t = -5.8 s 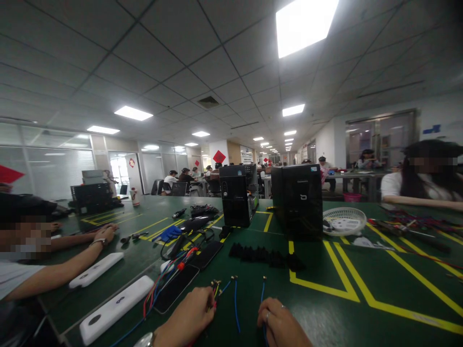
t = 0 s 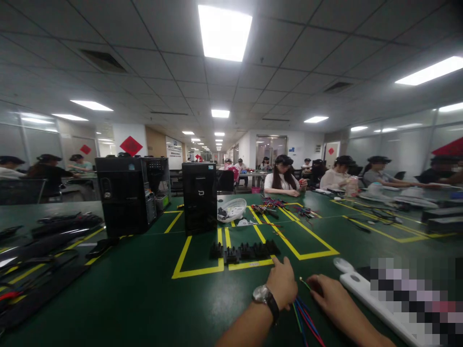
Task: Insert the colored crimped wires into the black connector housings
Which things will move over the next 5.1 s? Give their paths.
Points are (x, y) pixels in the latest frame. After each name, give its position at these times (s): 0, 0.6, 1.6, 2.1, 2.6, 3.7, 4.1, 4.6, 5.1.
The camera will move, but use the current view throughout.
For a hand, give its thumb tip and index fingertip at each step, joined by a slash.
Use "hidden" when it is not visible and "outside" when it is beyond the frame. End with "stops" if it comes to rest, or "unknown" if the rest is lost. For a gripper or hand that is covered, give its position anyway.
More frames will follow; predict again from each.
black connector housing: (216, 253) (212, 253) (195, 277) (191, 280) (191, 284) (187, 286) (190, 287) (192, 292) (198, 295)
green-yellow crimped wire: (307, 284) (293, 268) (211, 288) (215, 291) (219, 287) (215, 306) (215, 303) (217, 305) (222, 304)
left hand: (298, 287)/(293, 261) (213, 260)/(214, 249) (208, 289)/(198, 262) (186, 271)/(192, 259) (189, 272)/(198, 264) (197, 274)/(199, 266) (197, 275)/(199, 267) (187, 273)/(199, 263) (195, 279)/(209, 279)
right hand: (314, 291)/(307, 287) (296, 267)/(292, 268) (203, 289)/(204, 290) (200, 287)/(204, 298) (201, 286)/(204, 299) (194, 291)/(195, 316) (196, 289)/(200, 318) (206, 281)/(209, 274) (206, 278)/(205, 277)

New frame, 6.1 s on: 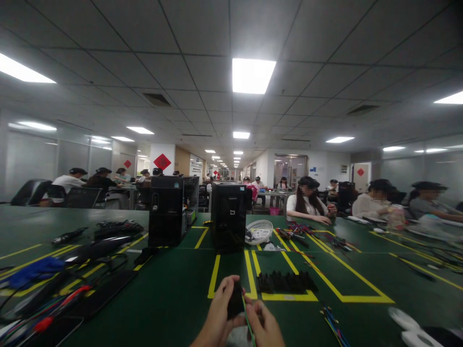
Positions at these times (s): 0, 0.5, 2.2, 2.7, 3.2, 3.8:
black connector housing: (236, 299) (239, 298) (170, 274) (173, 283) stops
black connector housing: hidden hidden (264, 284) (264, 284) (265, 284) (239, 309)
green-yellow crimped wire: (249, 322) (251, 316) outside stops
left hand: (233, 280)/(237, 280) (238, 271)/(245, 276) (172, 258)/(174, 258) (175, 258)/(177, 256) (272, 296)/(267, 279) (254, 323)/(242, 295)

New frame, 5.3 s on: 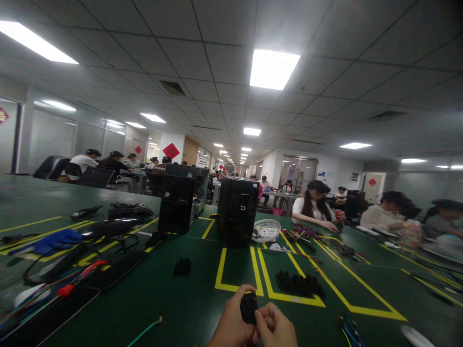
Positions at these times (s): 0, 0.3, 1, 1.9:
black connector housing: (249, 307) (250, 309) (251, 312) (252, 316)
blue crimped wire: (258, 321) (258, 321) (262, 327) (262, 330)
right hand: (254, 307)/(257, 321) (253, 309)/(257, 324) (259, 302)/(262, 328) (259, 306)/(262, 332)

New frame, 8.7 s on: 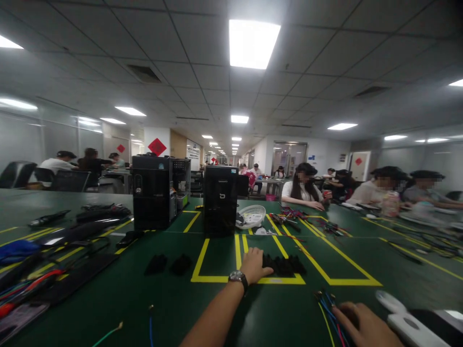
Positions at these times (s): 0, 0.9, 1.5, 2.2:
black connector housing: (265, 263) (187, 282) (225, 290) (225, 291)
blue crimped wire: hidden (313, 283) (243, 295) (240, 302)
left hand: (272, 270)/(265, 254) (199, 294)/(191, 270) (228, 290)/(221, 267) (226, 285)/(224, 271)

